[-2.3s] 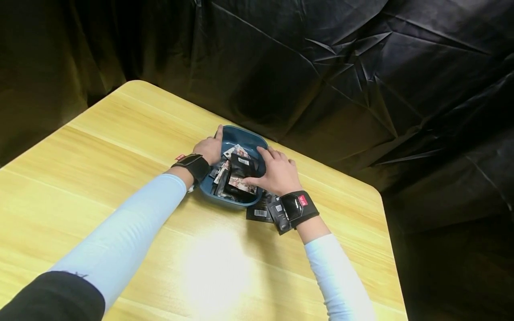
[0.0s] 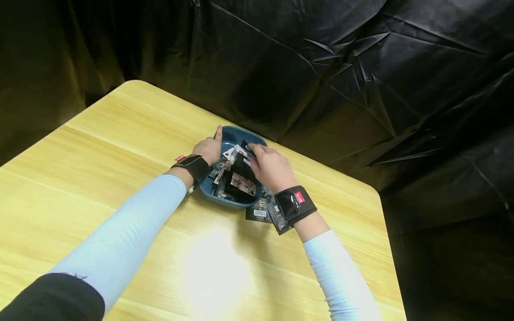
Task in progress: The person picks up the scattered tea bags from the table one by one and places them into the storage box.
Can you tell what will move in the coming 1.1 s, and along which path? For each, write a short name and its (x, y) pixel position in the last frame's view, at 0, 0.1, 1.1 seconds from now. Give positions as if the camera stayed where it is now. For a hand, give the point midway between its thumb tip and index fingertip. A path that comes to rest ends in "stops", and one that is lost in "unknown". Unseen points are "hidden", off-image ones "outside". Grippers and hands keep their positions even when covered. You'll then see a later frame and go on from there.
black tea bag with barcode: (250, 150) (248, 162) (244, 175)
right hand: (241, 152) (238, 153) (270, 181)

